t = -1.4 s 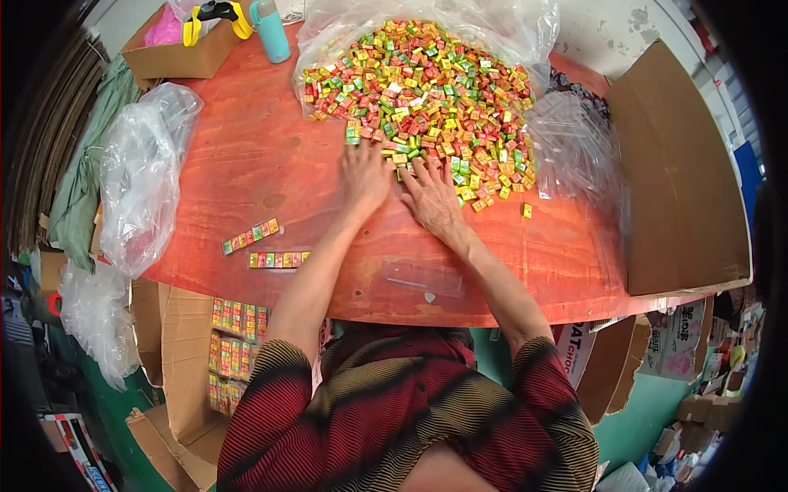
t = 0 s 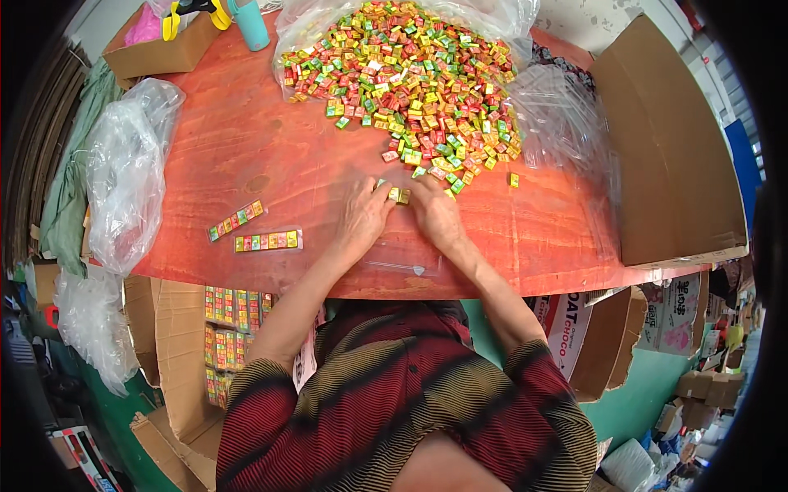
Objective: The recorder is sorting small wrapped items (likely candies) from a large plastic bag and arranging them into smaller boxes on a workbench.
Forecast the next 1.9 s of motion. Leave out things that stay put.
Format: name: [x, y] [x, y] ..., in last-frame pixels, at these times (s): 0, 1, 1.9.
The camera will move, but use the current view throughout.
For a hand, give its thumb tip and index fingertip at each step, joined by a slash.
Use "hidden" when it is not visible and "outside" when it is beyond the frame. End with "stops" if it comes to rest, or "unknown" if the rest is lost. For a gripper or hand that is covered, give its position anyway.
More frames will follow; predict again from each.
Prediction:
yellow-green wrapped candy: [393, 194] [359, 197] [399, 199]
left hand: [388, 201]/[391, 184] [358, 206]/[358, 189] [400, 218]/[400, 188]
right hand: [419, 198]/[410, 183] [378, 190]/[372, 185] [432, 208]/[429, 190]

